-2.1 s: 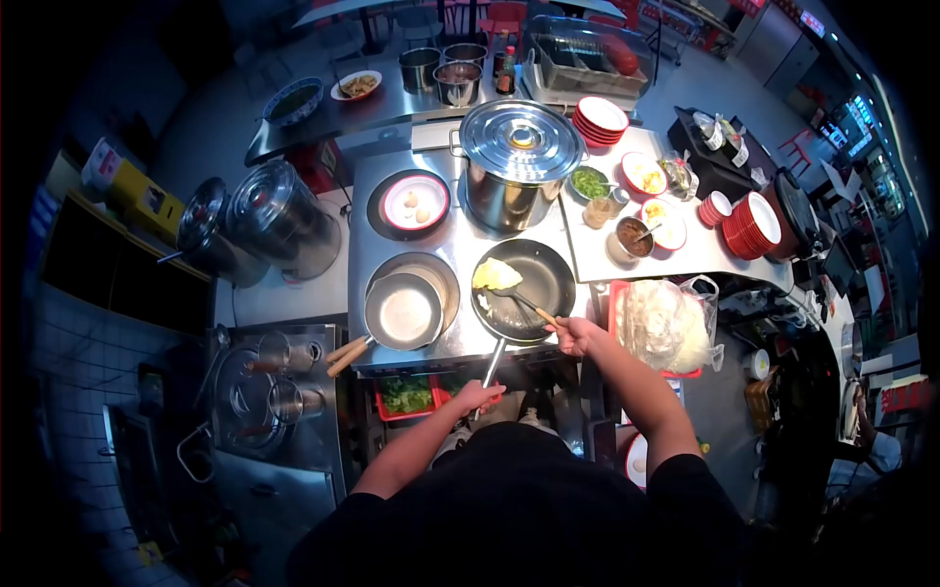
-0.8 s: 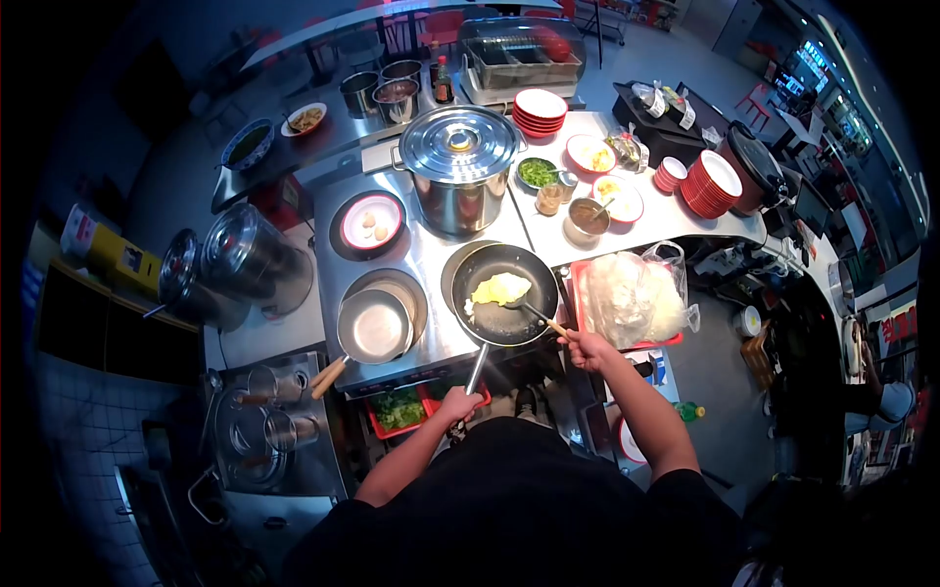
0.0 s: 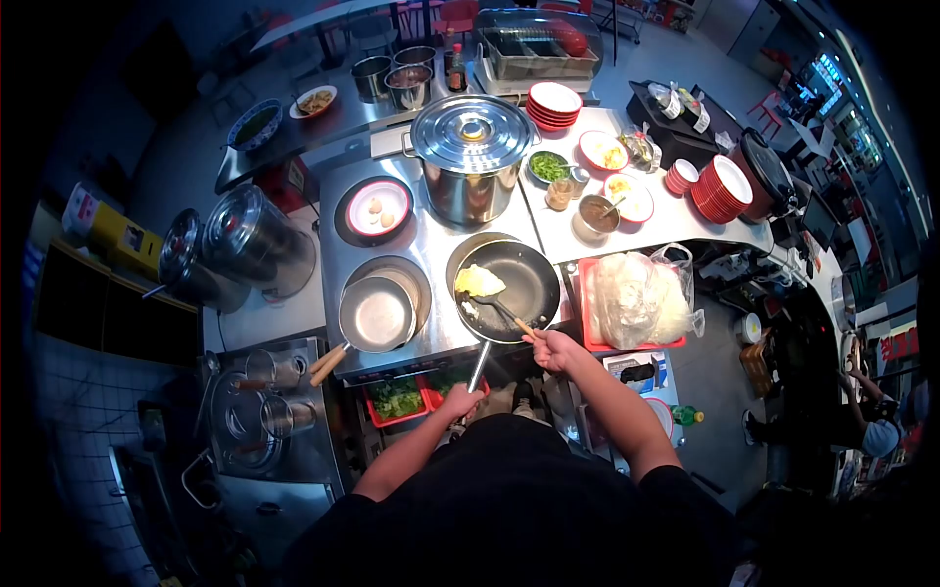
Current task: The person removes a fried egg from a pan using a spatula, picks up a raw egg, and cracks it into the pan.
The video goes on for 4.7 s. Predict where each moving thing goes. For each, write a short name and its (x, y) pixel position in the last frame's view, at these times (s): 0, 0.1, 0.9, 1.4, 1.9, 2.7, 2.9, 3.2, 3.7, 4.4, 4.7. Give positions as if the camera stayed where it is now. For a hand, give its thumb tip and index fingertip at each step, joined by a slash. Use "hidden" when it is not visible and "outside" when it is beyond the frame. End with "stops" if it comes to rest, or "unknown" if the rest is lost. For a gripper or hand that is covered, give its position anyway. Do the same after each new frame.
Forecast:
spatula with wooden handle: (507, 313) (506, 311) (532, 301) (545, 293) (559, 294) (651, 230) (677, 215) (679, 210) (658, 219) (685, 200) (697, 177)
fried egg: (479, 282) (480, 279) (506, 265) (518, 258) (526, 257) (621, 186) (650, 173) (657, 179) (636, 201) stops
right hand: (536, 330)/(524, 338) (535, 329)/(524, 336) (564, 326)/(551, 334) (580, 322)/(567, 330) (590, 325)/(579, 331) (682, 271)/(668, 274) (700, 251)/(689, 253) (699, 236)/(690, 239) (680, 239)/(674, 243) (705, 209)/(703, 216) (729, 197)/(724, 208)

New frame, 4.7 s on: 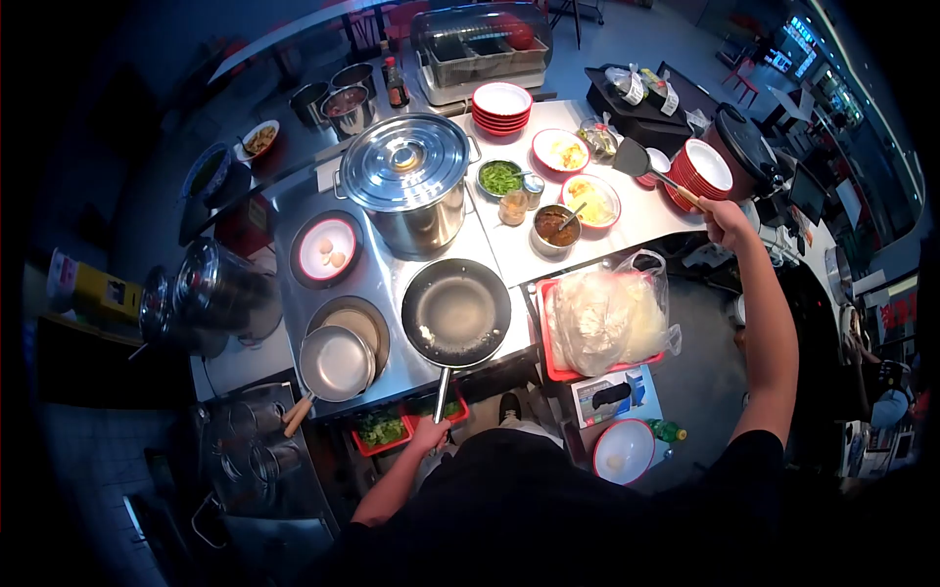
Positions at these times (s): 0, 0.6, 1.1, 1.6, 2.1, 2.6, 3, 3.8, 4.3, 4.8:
spatula with wooden handle: (661, 178) (472, 353) (468, 347) (466, 343) (492, 354) (448, 356) (470, 355) (472, 335) (465, 325) (473, 347)
left hand: (450, 423)/(445, 430) (452, 419)/(442, 425) (447, 416)/(442, 421) (449, 410)/(441, 419) (429, 429)/(424, 442) stops
right hand: (701, 198)/(696, 211) (505, 378)/(495, 388) (508, 368)/(512, 372) (498, 376)/(503, 389) (532, 386)/(543, 394) (487, 390)/(499, 395) (509, 383)/(520, 393) (506, 370)/(510, 389) (504, 368)/(507, 381) (521, 389)/(523, 400)

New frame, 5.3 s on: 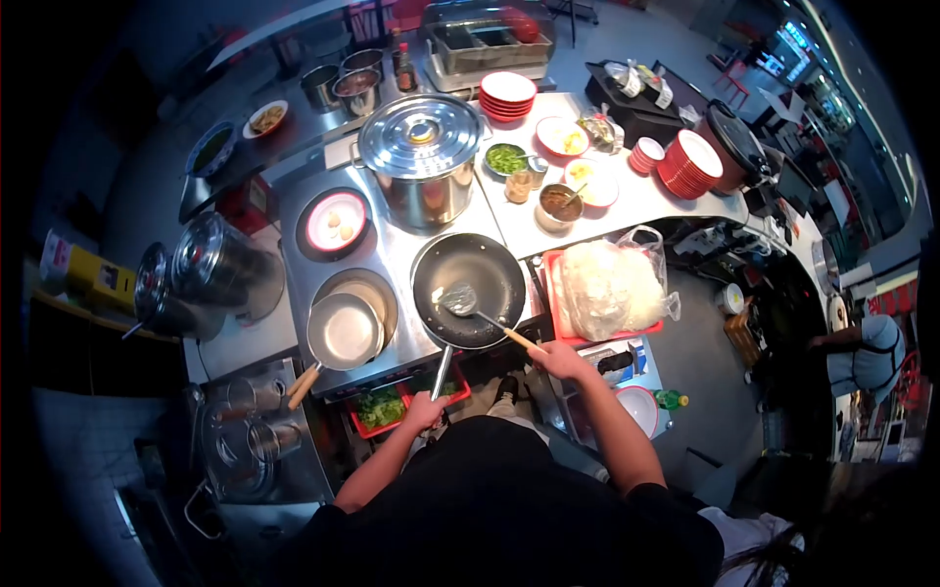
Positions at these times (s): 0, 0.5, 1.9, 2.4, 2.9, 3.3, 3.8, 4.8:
black frying pan with steel handle: (467, 293) (463, 294) (451, 294) (444, 286) (453, 292) stops
spatula with wooden handle: (491, 320) (499, 340) (467, 298) (506, 318) (488, 274) (488, 313) (495, 307) (451, 294)
right hand: (530, 352)/(538, 365) (538, 357)/(549, 372) (514, 315)/(523, 333) (560, 330)/(568, 340) (531, 289)/(531, 283) (531, 323)/(529, 319) (532, 286)/(539, 282) (486, 298)/(494, 312)

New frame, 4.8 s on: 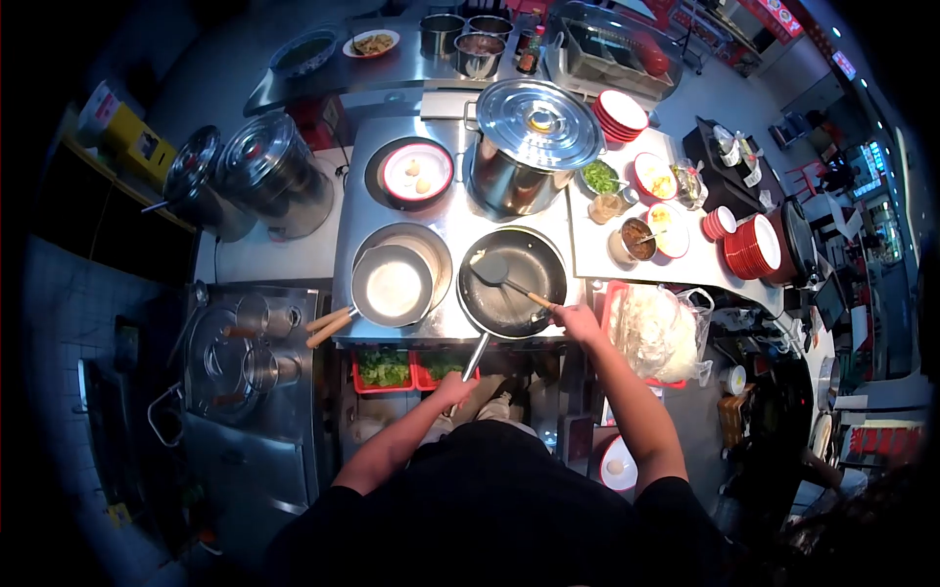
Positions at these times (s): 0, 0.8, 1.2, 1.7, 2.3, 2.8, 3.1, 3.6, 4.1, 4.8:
black frying pan with steel handle: (511, 285) (518, 290) (515, 292) (519, 303) (514, 285) stops
spatula with wooden handle: (519, 289) (523, 338) (516, 354) (508, 355) (531, 337) (559, 317) (566, 310) (566, 314) (573, 313) (554, 286)
left hand: (476, 382)/(468, 395) (480, 381)/(467, 392) (466, 377)/(449, 388) (454, 402)/(455, 409) (464, 373)/(459, 380) (468, 373)/(459, 376) (470, 373)/(459, 376) (464, 380)/(452, 382) (471, 380)/(458, 381) (477, 386)/(467, 391)
right hand: (552, 306)/(553, 321) (546, 362)/(541, 378) (534, 378)/(528, 391) (519, 378)/(512, 391) (555, 363)/(552, 374) (580, 337)/(583, 341) (584, 336)/(587, 335) (586, 337)/(588, 335) (591, 339)/(593, 341) (575, 316)/(580, 309)

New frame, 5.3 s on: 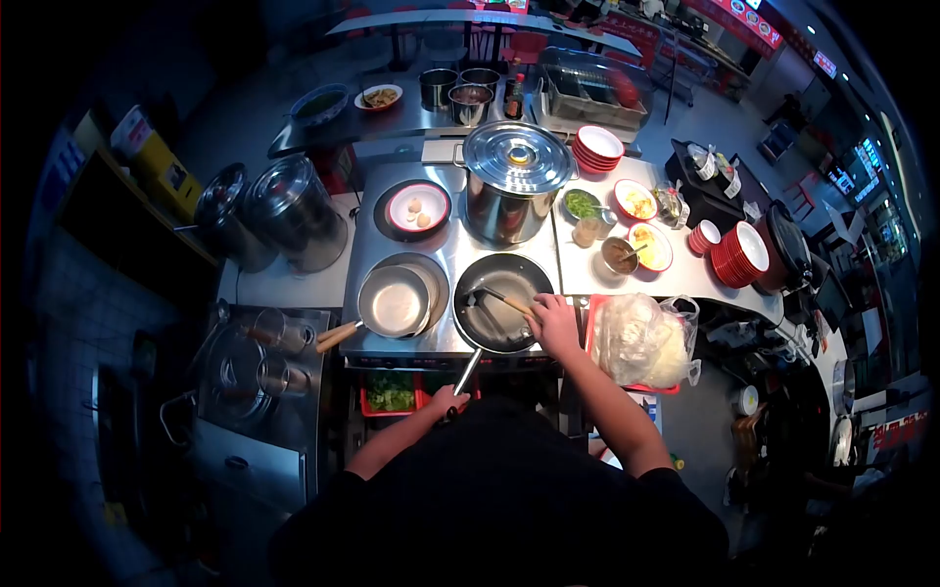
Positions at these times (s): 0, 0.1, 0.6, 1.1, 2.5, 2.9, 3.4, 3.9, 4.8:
black frying pan with steel handle: (504, 305) (503, 303) (503, 304) (503, 303) (501, 300) (500, 294) (513, 287) (500, 282) (513, 296)
spatula with wooden handle: (498, 296) (501, 299) (514, 326) (505, 316) (505, 293) (506, 289) (528, 294) (537, 313) (530, 301)
right hand: (529, 318)/(535, 310) (537, 320)/(542, 313) (556, 321)/(555, 337) (538, 327)/(541, 341) (540, 301)/(535, 317) (549, 313)/(536, 327) (566, 332)/(552, 345) (571, 337)/(561, 357) (561, 341)/(549, 356)

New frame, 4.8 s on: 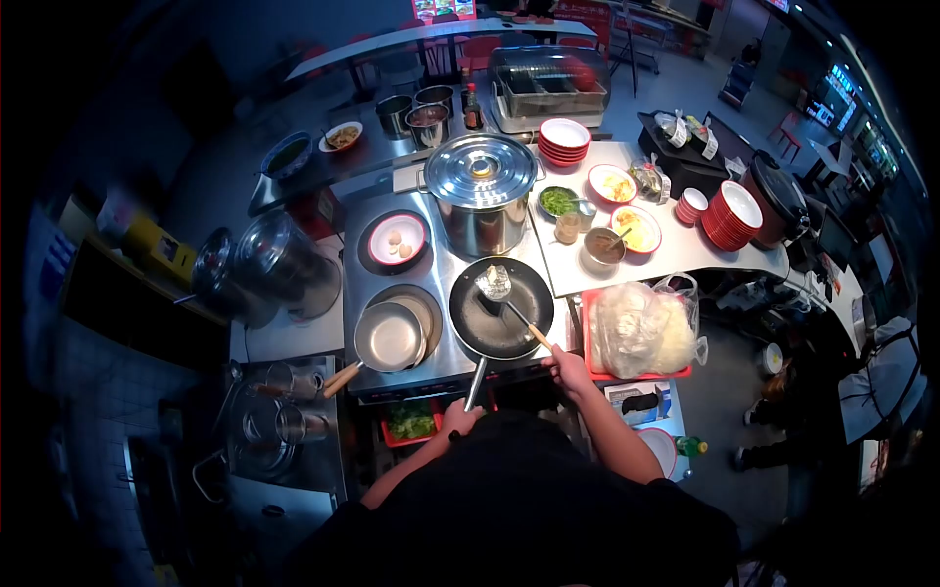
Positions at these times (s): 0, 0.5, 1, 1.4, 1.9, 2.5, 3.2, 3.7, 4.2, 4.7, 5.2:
spatula with wooden handle: (517, 313) (605, 275) (652, 186) (637, 172) (593, 243) (505, 340) (506, 343) (502, 345) (505, 341) (532, 347) (531, 358)
left hand: (480, 408)/(471, 410) (488, 403)/(480, 408) (487, 402)/(481, 409) (488, 404)/(480, 410) (488, 404)/(479, 413) (481, 401)/(475, 404) (483, 396)/(474, 405) (487, 400)/(477, 409) (490, 402)/(484, 411) (489, 419)/(481, 427) (493, 406)/(484, 415)
right hand: (555, 347)/(546, 364) (646, 317)/(634, 333) (671, 207)/(675, 219) (653, 192)/(662, 197) (632, 297)/(625, 311) (545, 365)/(534, 379) (557, 398)/(571, 396) (533, 377)/(539, 386) (529, 375)/(526, 384) (552, 381)/(553, 400) (557, 382)/(553, 400)

